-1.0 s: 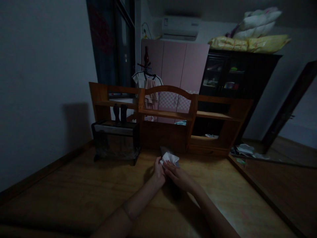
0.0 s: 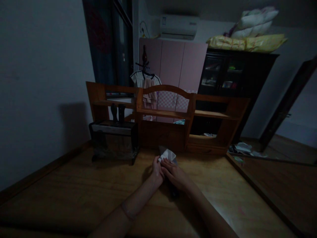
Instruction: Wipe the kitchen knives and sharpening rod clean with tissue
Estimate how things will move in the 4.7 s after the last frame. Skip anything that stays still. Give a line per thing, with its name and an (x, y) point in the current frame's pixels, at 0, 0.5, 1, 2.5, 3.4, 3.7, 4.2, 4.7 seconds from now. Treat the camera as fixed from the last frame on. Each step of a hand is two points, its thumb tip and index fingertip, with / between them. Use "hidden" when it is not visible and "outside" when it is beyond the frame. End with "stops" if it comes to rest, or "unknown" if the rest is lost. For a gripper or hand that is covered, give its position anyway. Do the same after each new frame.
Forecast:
black-handled kitchen knife: (164, 151) (168, 171) (168, 176) stops
white tissue: (168, 157) (176, 157) (169, 156) (172, 155) stops
right hand: (164, 169)/(161, 161) (168, 165)/(168, 159) (164, 168)/(162, 160) (166, 166)/(165, 159) stops

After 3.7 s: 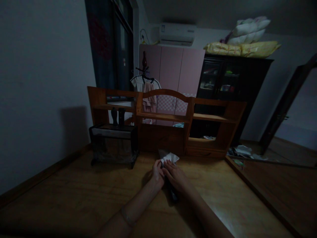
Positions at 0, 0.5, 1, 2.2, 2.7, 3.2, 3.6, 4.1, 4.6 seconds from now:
white tissue: (170, 159) (170, 159) (171, 159) (171, 159) (171, 159) (171, 159) (171, 161) (178, 160) (171, 161)
right hand: (164, 170)/(163, 162) (165, 172)/(163, 162) (165, 171)/(164, 162) (165, 172)/(163, 163) (165, 172)/(163, 162) (165, 173)/(164, 163) (165, 173)/(163, 163) (171, 167)/(169, 162) (169, 166)/(167, 162)

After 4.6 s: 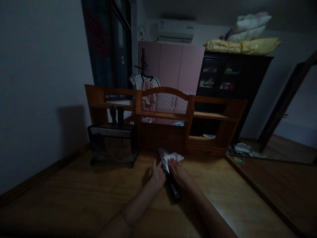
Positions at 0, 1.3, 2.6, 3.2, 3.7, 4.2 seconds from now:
white tissue: (172, 159) (173, 161) (167, 161) (175, 160) (167, 165) (174, 166)
right hand: (170, 165)/(167, 160) (173, 164)/(172, 169) (169, 169)/(164, 170) (172, 167)/(170, 167) (169, 168)/(169, 176) (176, 163)/(177, 172)

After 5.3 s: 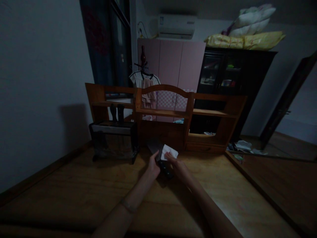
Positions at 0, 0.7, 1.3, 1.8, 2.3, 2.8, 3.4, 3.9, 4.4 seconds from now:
black-handled kitchen knife: (159, 157) (161, 151) (157, 151) (155, 151) (154, 155) (156, 151) (157, 156) stops
white tissue: (169, 153) (162, 160) (164, 162) (158, 165) (168, 159) (158, 162) (175, 160) (161, 160) (174, 173)
left hand: (160, 151)/(162, 149) (158, 148)/(163, 148) (155, 147)/(160, 148) (153, 148)/(157, 147) (152, 149)/(156, 148) (154, 150)/(162, 150) (152, 150)/(155, 146) stops
right hand: (171, 163)/(165, 154) (166, 166)/(164, 165) (167, 163)/(165, 165) (163, 168)/(156, 162) (171, 161)/(167, 156) (164, 168)/(159, 164) (179, 157)/(177, 159) (167, 165)/(162, 163) (178, 171)/(175, 172)

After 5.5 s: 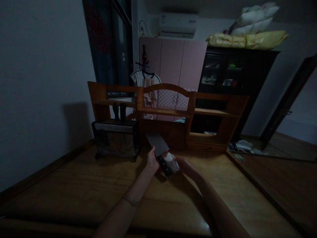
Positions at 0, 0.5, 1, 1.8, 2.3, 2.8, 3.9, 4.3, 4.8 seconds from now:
white tissue: (172, 162) (169, 163) (166, 169) (168, 171) (171, 170) (180, 160) (165, 156) (167, 159) (169, 163)
left hand: (156, 146)/(160, 144) (158, 147)/(162, 146) (162, 147)/(167, 149) (161, 147)/(163, 145) (161, 147)/(162, 145) (153, 145)/(160, 142) (154, 145)/(163, 144) (154, 146)/(161, 145) (152, 145)/(160, 145)
right hand: (174, 161)/(172, 163) (170, 165)/(167, 161) (171, 163)/(168, 161) (172, 167)/(169, 166) (175, 166)/(173, 165) (183, 158)/(181, 158) (168, 163)/(161, 158) (170, 168)/(160, 161) (172, 166)/(166, 168)

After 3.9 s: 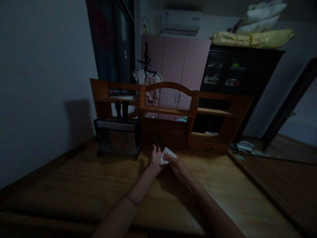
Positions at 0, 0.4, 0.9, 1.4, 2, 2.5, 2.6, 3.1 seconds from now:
black-handled kitchen knife: (159, 148) (160, 149) (162, 152) (162, 152) (163, 153) (164, 154) stops
white tissue: (167, 155) (169, 158) (171, 162) (172, 169) stops
left hand: (156, 144)/(165, 143) (155, 145)/(163, 144) (154, 144)/(162, 144) (156, 144)/(161, 145) (161, 144)/(164, 145) (162, 145)/(165, 146) (163, 146)/(166, 147) (164, 148)/(168, 149)
right hand: (170, 163)/(163, 157) (172, 167)/(162, 160) (174, 165)/(168, 167) (174, 167)/(175, 174) (175, 165)/(176, 171) (176, 161)/(176, 168) (176, 161)/(176, 167) (174, 162)/(173, 167)

